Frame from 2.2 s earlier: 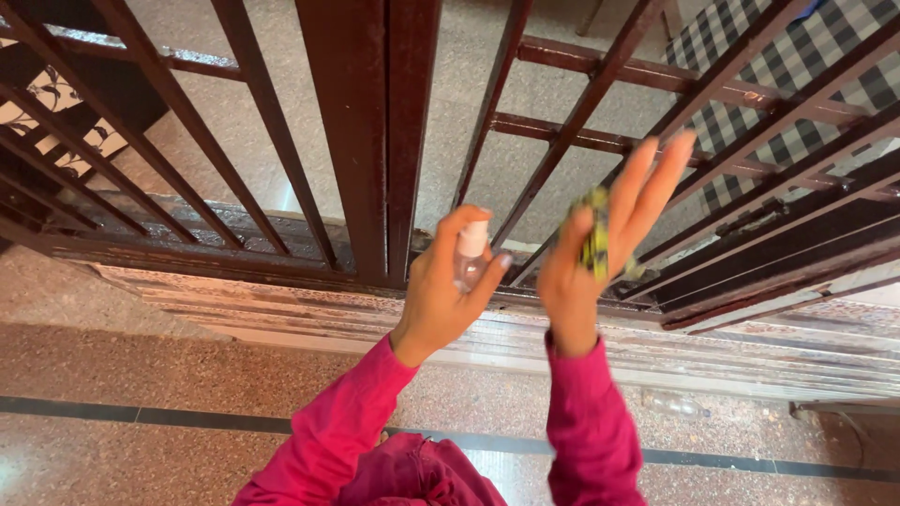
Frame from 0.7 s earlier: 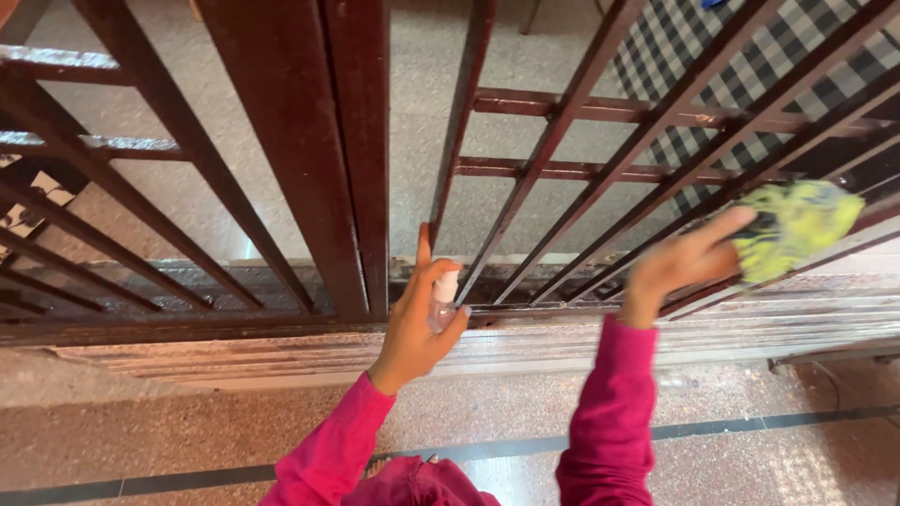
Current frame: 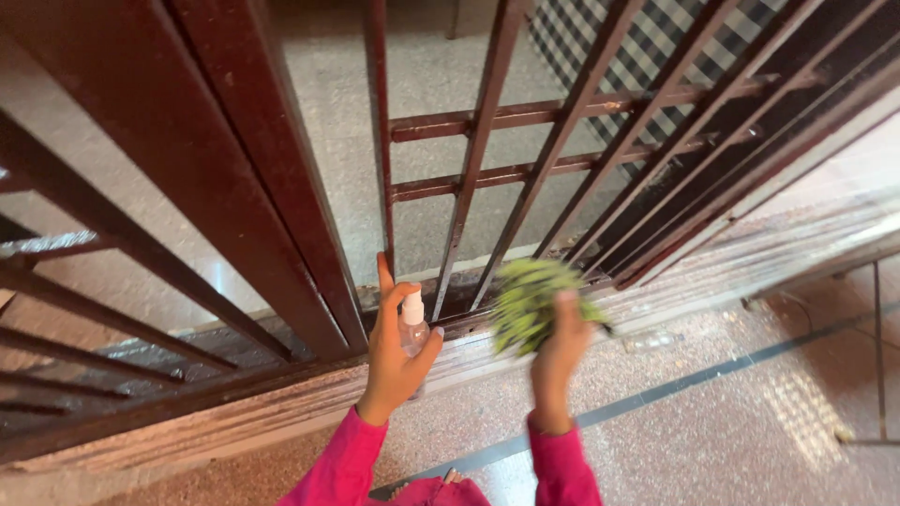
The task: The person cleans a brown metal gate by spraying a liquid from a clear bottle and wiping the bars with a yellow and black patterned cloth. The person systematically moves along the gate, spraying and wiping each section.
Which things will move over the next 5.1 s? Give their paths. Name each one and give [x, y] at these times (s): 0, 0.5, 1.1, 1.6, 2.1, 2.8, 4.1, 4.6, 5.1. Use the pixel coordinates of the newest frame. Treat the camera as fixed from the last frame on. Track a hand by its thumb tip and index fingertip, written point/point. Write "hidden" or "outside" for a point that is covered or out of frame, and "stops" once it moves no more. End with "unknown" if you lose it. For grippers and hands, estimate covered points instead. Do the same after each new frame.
clear spray bottle with white nozzle: [413, 327] [413, 326] [410, 324] [427, 325] [432, 319] [431, 323] [434, 320] [437, 323] [432, 328]
yellow and black patterned cloth: [537, 304] [670, 188] [668, 275] [544, 232] [621, 268] [522, 260] [656, 261] [617, 198] [476, 335]
left hand: [435, 330]/[416, 288] [431, 324]/[419, 288] [428, 318]/[407, 288] [444, 323]/[424, 290] [447, 313]/[428, 285] [446, 316]/[428, 288] [447, 316]/[432, 286] [451, 317]/[434, 287] [437, 309]/[423, 284]
right hand: [564, 294]/[556, 285] [592, 210]/[614, 188] [679, 281]/[668, 264] [507, 232]/[519, 216] [637, 277]/[627, 266] [494, 282]/[495, 261] [669, 276]/[656, 255] [554, 215]/[565, 195] [503, 323]/[483, 304]

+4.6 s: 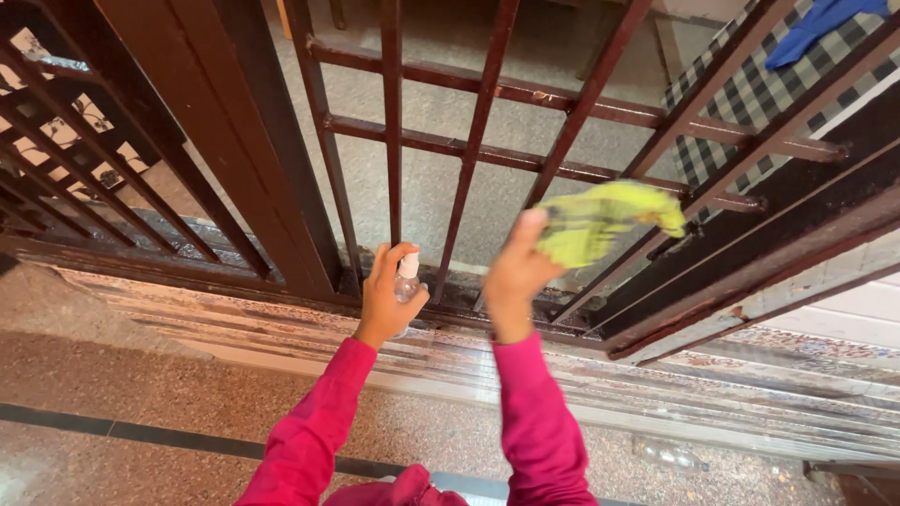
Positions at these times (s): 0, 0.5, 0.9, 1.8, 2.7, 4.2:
clear spray bottle with white nozzle: [406, 282] [401, 285] [397, 287] [384, 284] [374, 279] [384, 278]
yellow and black patterned cloth: [605, 222] [435, 308] [720, 268] [459, 294] [433, 284] [620, 302]
left hand: [423, 284]/[414, 249] [417, 275]/[415, 249] [412, 291]/[409, 257] [401, 296]/[401, 260] [388, 292]/[392, 255] [403, 283]/[400, 249]
right hand: [532, 215]/[559, 204] [462, 306]/[455, 284] [719, 262]/[784, 262] [490, 318]/[491, 292] [408, 295]/[430, 278] [598, 294]/[642, 301]

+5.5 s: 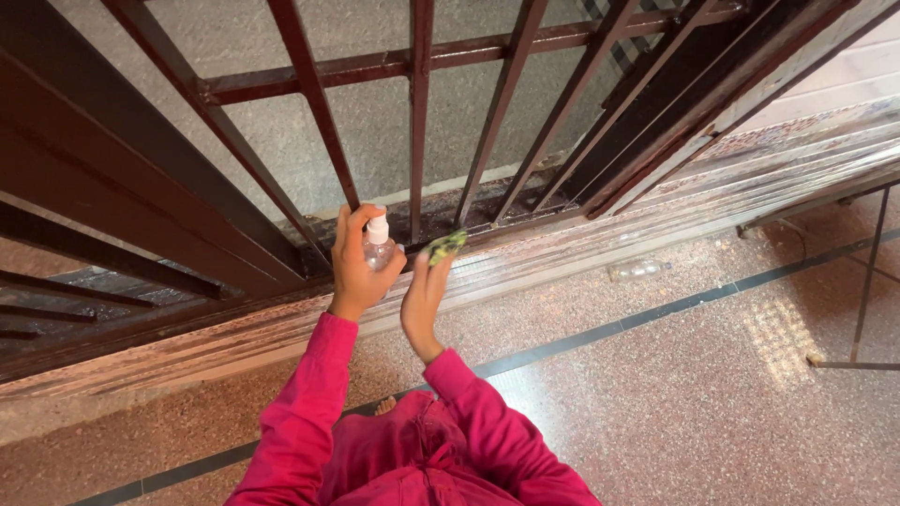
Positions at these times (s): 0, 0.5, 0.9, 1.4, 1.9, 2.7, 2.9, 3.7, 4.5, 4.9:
yellow and black patterned cloth: [447, 246] [615, 173] [467, 229] [713, 84] [390, 151] [653, 102] [530, 147] [606, 144] [461, 222] [571, 189]
right hand: [424, 256]/[441, 240] [596, 173]/[618, 168] [433, 241]/[442, 224] [673, 81]/[694, 70] [315, 186]/[326, 190] [614, 104]/[653, 95] [477, 153]/[499, 137] [582, 133]/[646, 128] [511, 231]/[490, 217] [535, 177]/[522, 212]

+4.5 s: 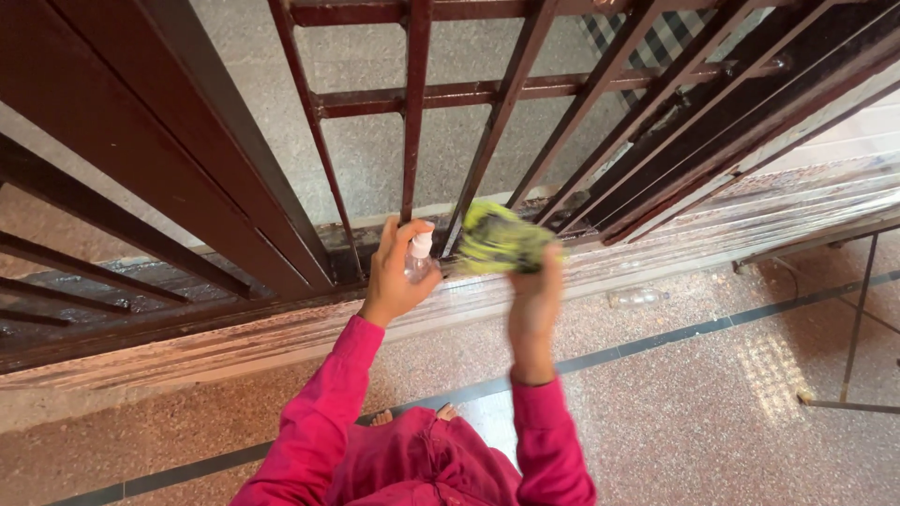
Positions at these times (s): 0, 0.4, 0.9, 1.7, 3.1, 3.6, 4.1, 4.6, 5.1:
clear spray bottle with white nozzle: [418, 260] [419, 260] [419, 263] [417, 260] [410, 259] [513, 315] [502, 294] [545, 256] [626, 193]
yellow and black patterned cloth: [502, 240] [602, 214] [505, 248] [496, 254] [500, 190] [533, 247] [516, 255] [469, 267] [231, 140]
left hand: [433, 262]/[425, 224] [433, 261]/[426, 225] [433, 266]/[428, 228] [427, 266]/[428, 226] [426, 255]/[397, 221] [506, 287]/[499, 246] [488, 266]/[488, 255] [464, 266]/[448, 249] [339, 139]/[278, 95]
right hand: [554, 252]/[530, 237] [568, 200]/[551, 233] [483, 265]/[467, 274] [470, 258]/[470, 256] [531, 186]/[518, 181] [540, 219]/[522, 236] [553, 249]/[556, 216] [536, 291]/[528, 263] [590, 190]/[620, 174]

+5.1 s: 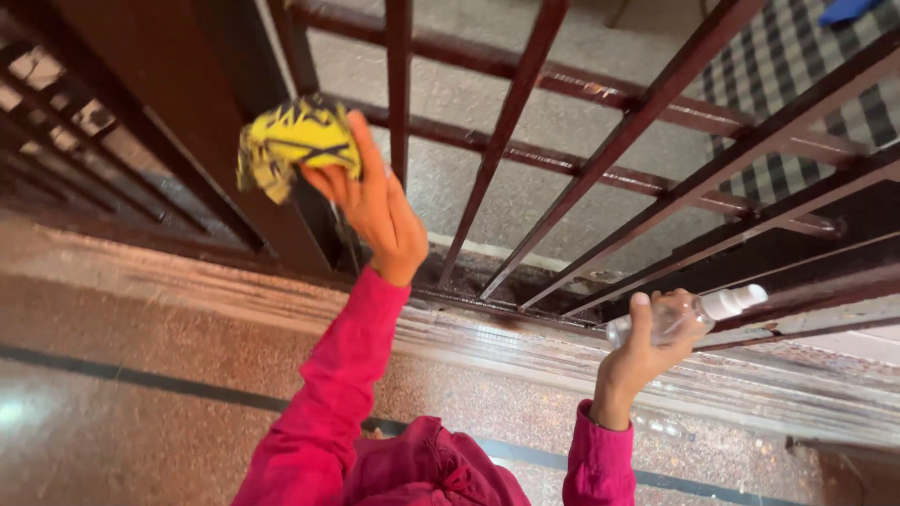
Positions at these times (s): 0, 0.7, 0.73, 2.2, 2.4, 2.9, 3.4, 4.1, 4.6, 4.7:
clear spray bottle with white nozzle: [675, 319] [684, 293] [690, 293] [688, 266] [690, 271] [693, 278] [689, 278] [702, 279] stops
yellow and black patterned cloth: [295, 145] [452, 268] [444, 266] [571, 282] [412, 285] [359, 227] [586, 295] [292, 223] [502, 276] [542, 283]
left hand: [391, 171]/[351, 117] [502, 327]/[481, 258] [491, 325]/[468, 260] [611, 345]/[610, 307] [431, 276]/[397, 228] [483, 240]/[400, 194] [647, 377]/[642, 309] [401, 231]/[312, 198] [601, 310]/[558, 250] [631, 332]/[593, 263]
right hand: [637, 300]/[677, 296] [647, 254]/[740, 277] [647, 257]/[745, 280] [644, 252]/[727, 245] [645, 251]/[716, 242] [649, 259]/[714, 252] [644, 258]/[715, 256] [659, 260]/[745, 255] [656, 257]/[701, 265] [660, 250]/[682, 265]

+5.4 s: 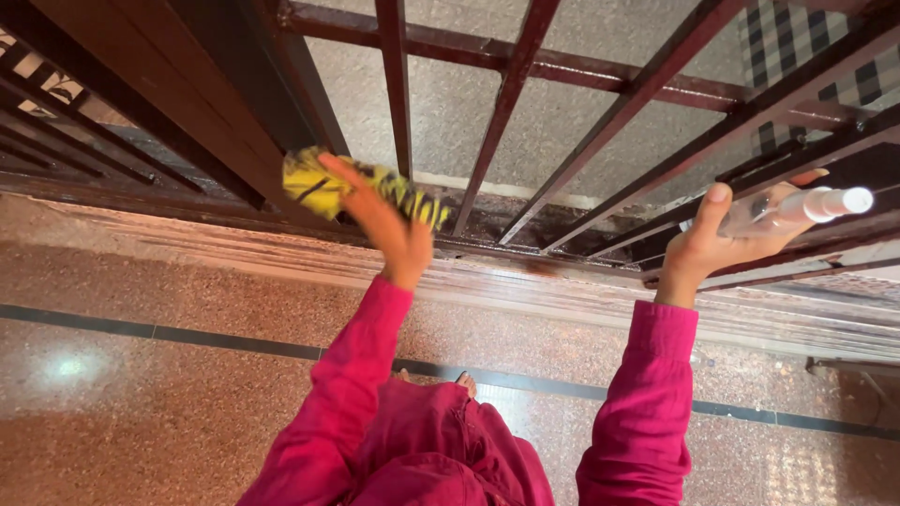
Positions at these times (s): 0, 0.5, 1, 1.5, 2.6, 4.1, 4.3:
clear spray bottle with white nozzle: [771, 212] [779, 214] [777, 208] [776, 218] [753, 207] [751, 195] [743, 193]
yellow and black patterned cloth: [352, 190] [477, 223] [559, 261] [354, 218] [591, 311] [612, 141] [608, 151]
left hand: [432, 196]/[330, 176] [578, 253]/[504, 198] [606, 351]/[601, 271] [450, 217]/[367, 196] [591, 342]/[595, 334] [696, 198]/[697, 133] [661, 200]/[660, 158]
right hand: [715, 194]/[828, 191] [721, 190]/[775, 194] [712, 192]/[829, 197] [733, 194]/[818, 186] [700, 181]/[769, 179] [698, 173]/[779, 163] [693, 175]/[769, 168]

